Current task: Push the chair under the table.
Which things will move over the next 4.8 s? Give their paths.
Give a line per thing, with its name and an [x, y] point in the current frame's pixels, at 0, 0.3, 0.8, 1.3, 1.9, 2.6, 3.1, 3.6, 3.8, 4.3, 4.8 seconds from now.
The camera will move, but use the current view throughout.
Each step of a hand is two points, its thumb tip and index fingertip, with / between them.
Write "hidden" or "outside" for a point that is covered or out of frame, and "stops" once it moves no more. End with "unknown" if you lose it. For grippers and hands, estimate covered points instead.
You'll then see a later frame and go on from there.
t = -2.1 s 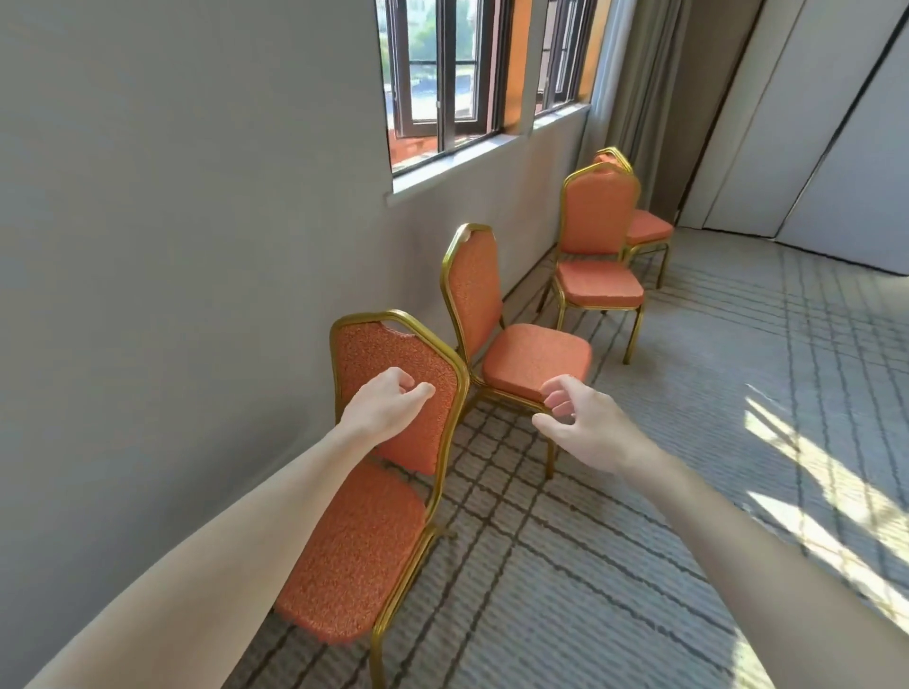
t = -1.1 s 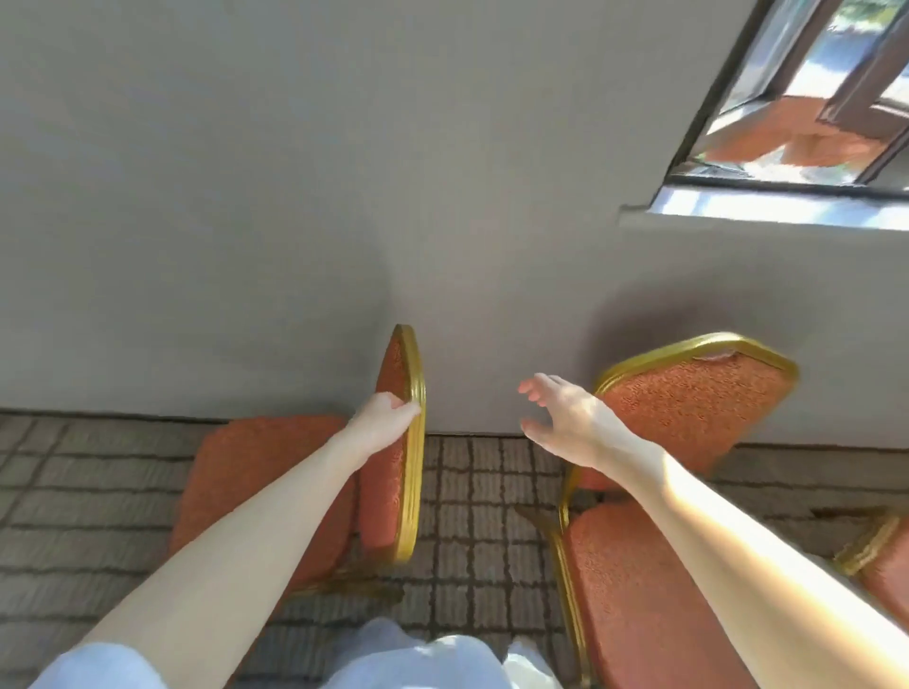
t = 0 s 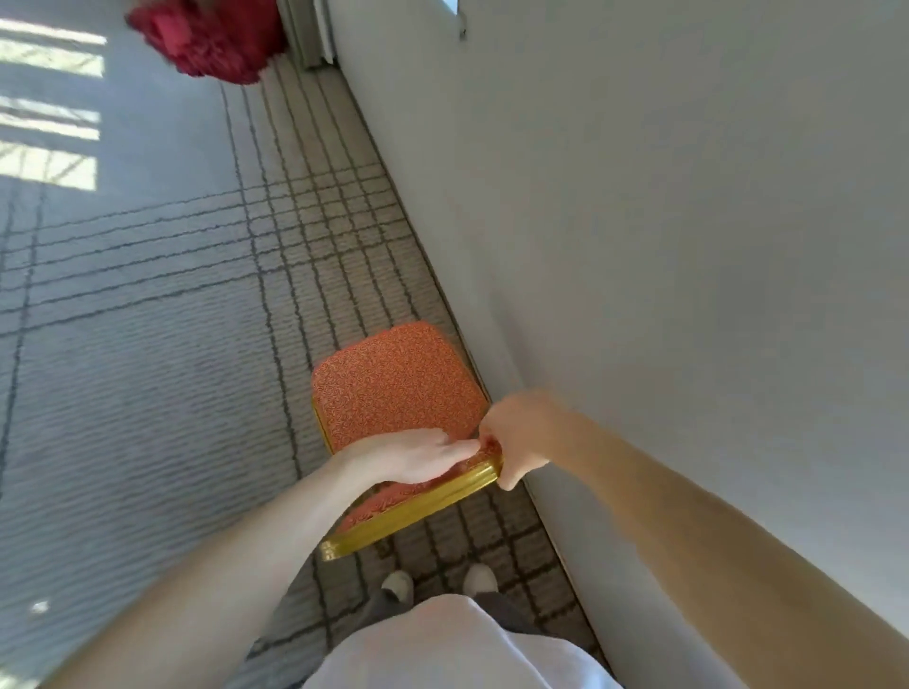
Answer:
orange banquet chair with gold frame: [405, 426] [423, 393] [369, 295] [311, 205] [292, 128] [260, 74] [238, 35] outside outside outside outside
left hand: [484, 439]/[446, 468] [407, 337]/[397, 389] [323, 183]/[327, 234] [271, 90]/[271, 134] [241, 36]/[244, 66] [233, 27]/[237, 57] outside/[200, 9] outside outside outside outside
right hand: [505, 483]/[509, 453] [443, 390]/[434, 351] [352, 229]/[354, 228] [287, 136]/[301, 131] [260, 67]/[274, 65] [248, 55]/[257, 58] [215, 5]/outside outside outside outside outside

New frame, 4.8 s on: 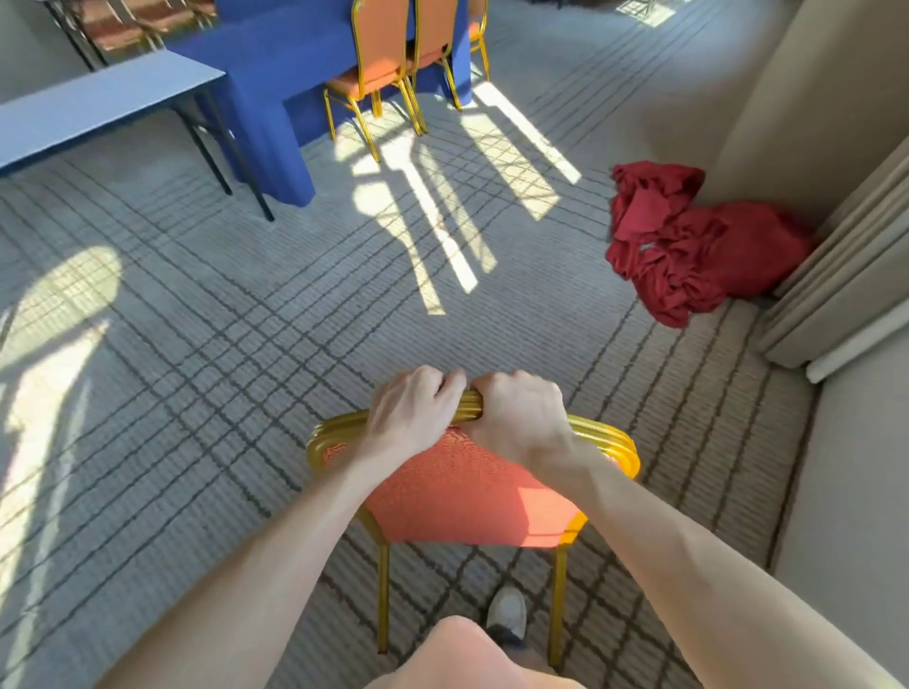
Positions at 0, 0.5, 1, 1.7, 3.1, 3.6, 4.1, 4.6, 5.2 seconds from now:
orange banquet chair with gold frame: [466, 500] [471, 371] [468, 255] [447, 159] [425, 64] [402, 30] [403, 26] [392, 9] outside
left hand: [458, 366]/[437, 408] [455, 244]/[441, 275] [463, 158]/[454, 183] [453, 128]/[445, 148] [406, 8]/[405, 28] outside outside/[398, 18] outside outside
right hand: [462, 409]/[472, 402] [466, 275]/[475, 278] [467, 182]/[473, 187] [458, 150]/[462, 152] [413, 28]/[419, 32] [393, 6]/[398, 7] [400, 20]/[407, 17] outside outside

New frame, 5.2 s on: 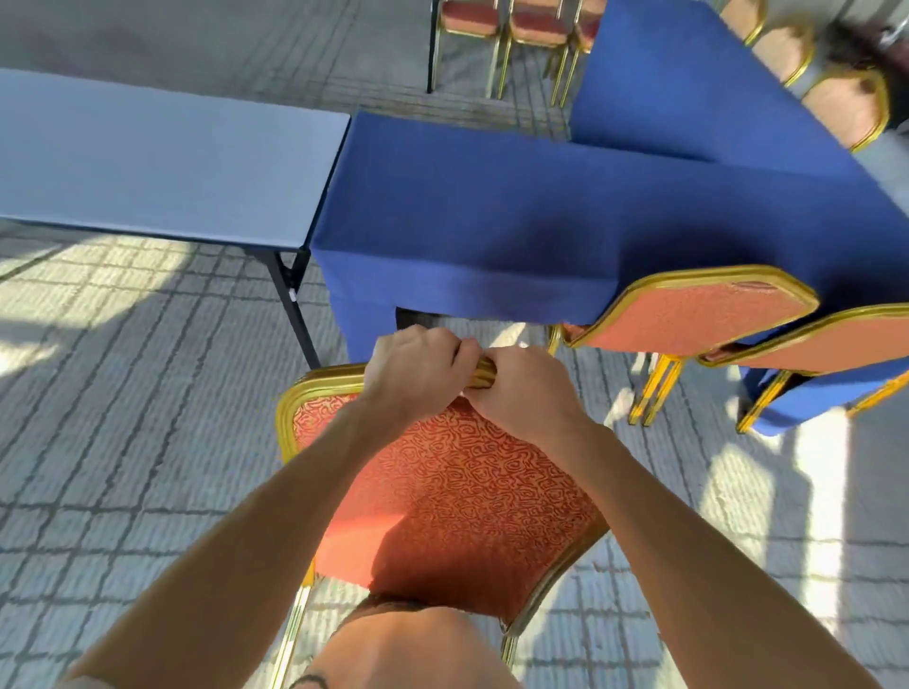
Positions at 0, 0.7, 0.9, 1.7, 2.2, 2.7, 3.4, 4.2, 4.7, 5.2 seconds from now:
orange banquet chair with gold frame: [438, 511] [478, 394] [486, 387] [488, 366] [506, 364] [495, 327] [492, 312] [489, 305] [470, 305] [470, 305]
left hand: [469, 332]/[451, 364] [505, 234]/[483, 267] [522, 252]/[501, 280] [515, 216]/[499, 244] [522, 227]/[510, 253] [517, 217]/[505, 239] [515, 209]/[501, 231] [500, 220]/[493, 234] [456, 183]/[453, 204] [136, 178]/[152, 196]
right hand: [466, 376]/[484, 389] [504, 260]/[525, 275] [525, 275]/[542, 290] [519, 247]/[539, 251] [529, 250]/[546, 257] [529, 249]/[536, 251] [516, 236]/[533, 239] [510, 245]/[525, 244] [462, 194]/[467, 202] [161, 220]/[133, 204]

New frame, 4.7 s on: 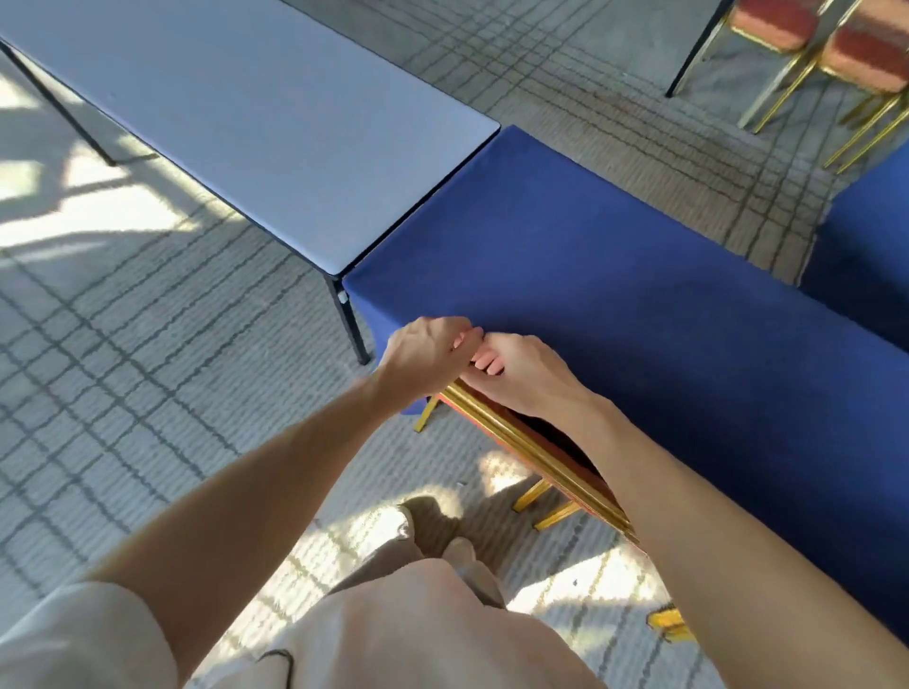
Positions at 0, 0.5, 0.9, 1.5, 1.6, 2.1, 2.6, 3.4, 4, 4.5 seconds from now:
left hand: [473, 331]/[459, 353] outside outside unknown
right hand: [455, 364]/[471, 366] outside outside unknown

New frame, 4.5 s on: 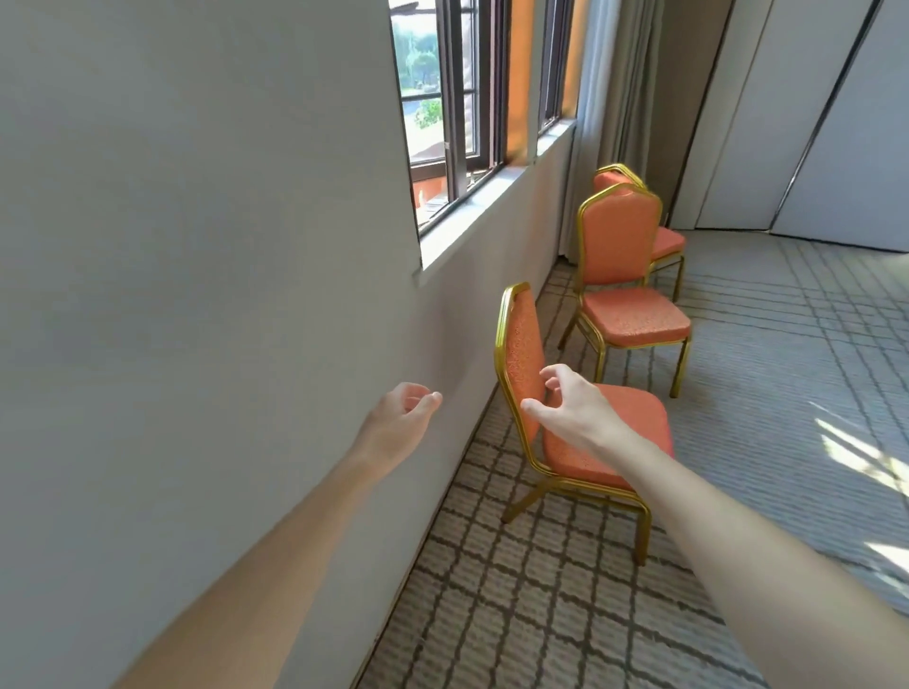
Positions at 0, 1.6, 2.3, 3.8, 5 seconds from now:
orange banquet chair with gold frame: [561, 426] [556, 416] [625, 418] [681, 445] [853, 571]
left hand: [438, 396]/[433, 400] [516, 278]/[515, 285] [659, 252]/[644, 266] [800, 266]/[801, 276] outside
right hand: [522, 402]/[542, 374] [510, 299]/[521, 297] [633, 271]/[664, 281] [786, 275]/[778, 278] outside

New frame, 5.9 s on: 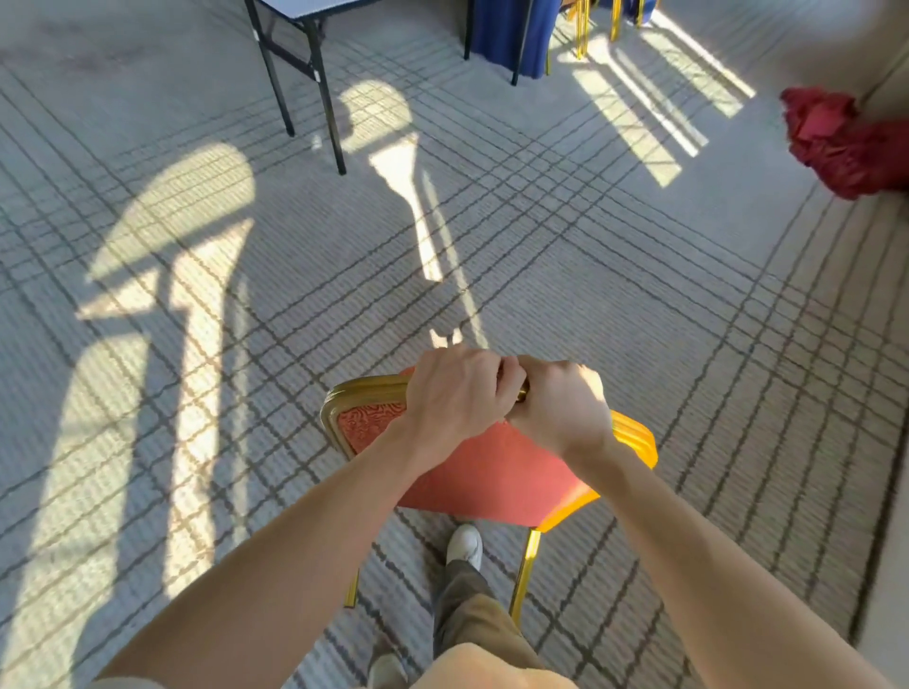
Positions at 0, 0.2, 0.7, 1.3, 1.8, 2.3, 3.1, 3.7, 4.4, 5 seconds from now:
orange banquet chair with gold frame: [480, 476] [492, 405] [506, 294] [508, 165] [534, 114] [570, 59] [585, 14] outside outside outside
left hand: [508, 352]/[480, 390] [513, 268]/[490, 309] [518, 166]/[498, 204] [536, 69]/[519, 96] [552, 89]/[538, 109] [583, 4]/[567, 26] outside outside outside outside
right hand: [506, 390]/[514, 388] [509, 308]/[517, 304] [516, 207]/[525, 211] [526, 112]/[540, 109] [545, 116]/[551, 120] [579, 29]/[583, 34] outside outside outside outside

